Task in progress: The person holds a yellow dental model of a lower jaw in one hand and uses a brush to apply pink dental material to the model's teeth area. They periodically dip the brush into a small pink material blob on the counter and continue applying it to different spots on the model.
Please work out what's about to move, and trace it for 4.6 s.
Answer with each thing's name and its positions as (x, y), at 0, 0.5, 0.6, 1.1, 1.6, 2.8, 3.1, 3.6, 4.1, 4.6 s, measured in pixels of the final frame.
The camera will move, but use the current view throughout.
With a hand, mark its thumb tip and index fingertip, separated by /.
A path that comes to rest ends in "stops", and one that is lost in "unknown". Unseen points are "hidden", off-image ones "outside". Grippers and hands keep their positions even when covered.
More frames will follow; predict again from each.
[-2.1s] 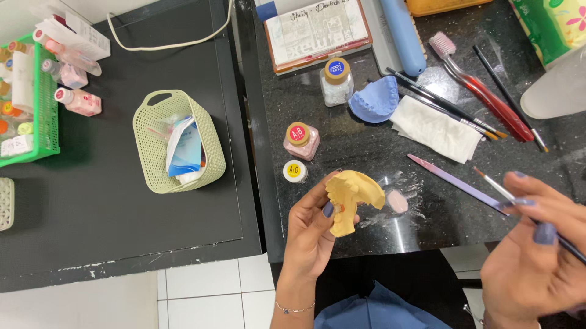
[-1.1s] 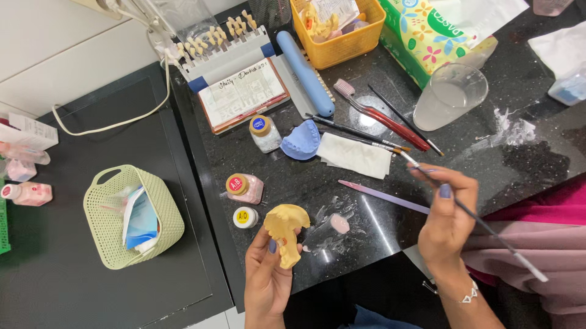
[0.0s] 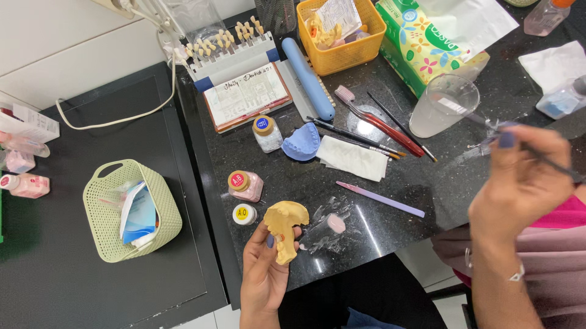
long thin black brush with silver end: (522, 145) (447, 176) (443, 177) (439, 185) (441, 185) (466, 192) (457, 191) (418, 199) (415, 181) (419, 181)
right hand: (501, 138)/(512, 137) (446, 160)/(433, 160) (441, 160)/(431, 160) (431, 173)/(430, 158) (441, 178)/(418, 163) (424, 173)/(414, 160) (416, 174)/(410, 162) (369, 207)/(360, 204) (376, 198)/(370, 206) (378, 196)/(371, 204)

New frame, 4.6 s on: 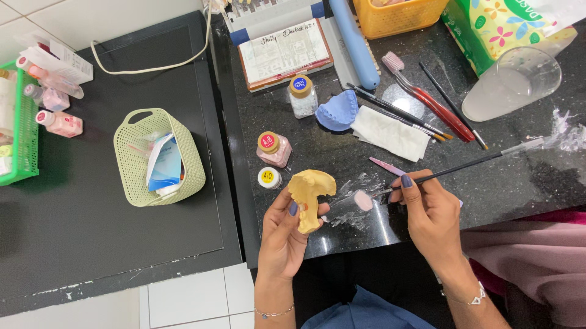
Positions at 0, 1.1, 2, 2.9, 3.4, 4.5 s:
long thin black brush with silver end: (456, 168) outside (502, 135) (453, 171) (465, 178) (442, 158)
right hand: (406, 178)/(397, 186) outside/(582, 68) (459, 140)/(459, 128) (407, 172)/(392, 168) (406, 176)/(397, 170) (398, 175)/(391, 183)

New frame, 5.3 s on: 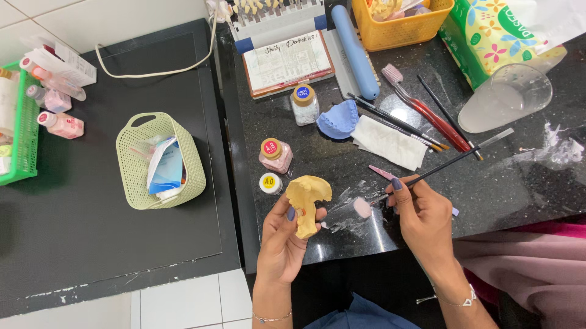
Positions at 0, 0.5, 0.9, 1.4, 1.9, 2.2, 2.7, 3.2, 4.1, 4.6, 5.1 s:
yellow dental jaw model: (307, 202) (307, 202) (309, 202) (333, 208) (345, 228) (345, 231) (345, 231) (352, 226) (345, 225) (329, 224) (332, 213)
long thin black brush with silver end: (440, 167) (437, 167) (436, 167) (445, 252) (425, 277) (418, 285) (419, 286) (463, 263) (423, 240) (392, 269) (392, 265)
left hand: (292, 213)/(299, 190) (292, 213)/(299, 191) (295, 211)/(301, 188) (313, 215)/(327, 191) (323, 232)/(339, 207) (323, 234)/(343, 209) (325, 234)/(345, 206) (328, 230)/(351, 199) (328, 272)/(346, 202) (332, 233)/(335, 190) (324, 214)/(320, 176)
right hand: (396, 183)/(390, 192) (395, 183)/(388, 192) (406, 183)/(395, 192) (395, 252)/(396, 247) (378, 265)/(383, 256) (376, 271)/(380, 261) (378, 273)/(380, 261) (441, 257)/(445, 250) (394, 223)/(402, 214) (368, 251)/(380, 242) (365, 242)/(373, 234)

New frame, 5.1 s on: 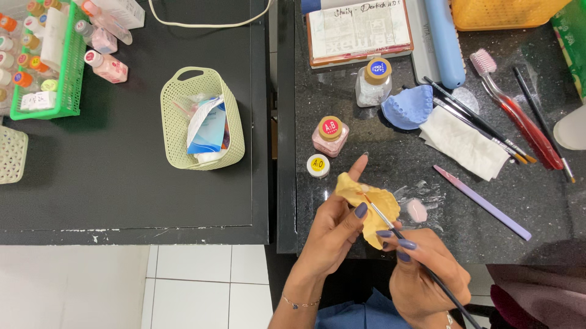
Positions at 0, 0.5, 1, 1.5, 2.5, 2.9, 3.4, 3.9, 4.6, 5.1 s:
yellow dental jaw model: (371, 207) (390, 227) (375, 215) (377, 213) (373, 237) stops
long thin black brush with silver end: (432, 275) (466, 234) (464, 243) (499, 249) (463, 289) (457, 291) (451, 292) stops
left hand: (364, 206)/(363, 164) (376, 211)/(396, 196) (394, 236)/(390, 191) (388, 222)/(385, 191) (384, 236)/(376, 204) stops
right hand: (406, 244)/(416, 238) (414, 202)/(409, 195) (414, 206)/(416, 197) (443, 222)/(465, 223) (413, 257)/(432, 252) (410, 254)/(427, 250) (404, 256)/(423, 251) (404, 264)/(424, 254) (403, 261)/(424, 255) (402, 260)/(420, 253)

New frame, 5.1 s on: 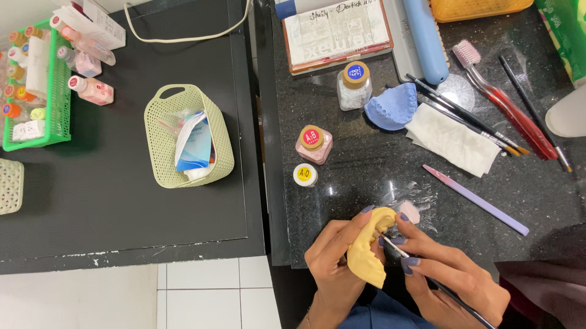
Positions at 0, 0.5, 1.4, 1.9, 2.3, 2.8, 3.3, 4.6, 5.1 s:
long thin black brush with silver end: (454, 296) (453, 296) (503, 259) (506, 196) (501, 196) (502, 242) (464, 292) (444, 291) (444, 293)
right hand: (401, 263)/(417, 255) (400, 264)/(416, 256) (452, 232)/(453, 230) (449, 197)/(441, 204) (444, 199)/(439, 203) (446, 252)/(439, 240) (409, 256)/(412, 245) (398, 258)/(398, 249) (397, 259)/(397, 249)

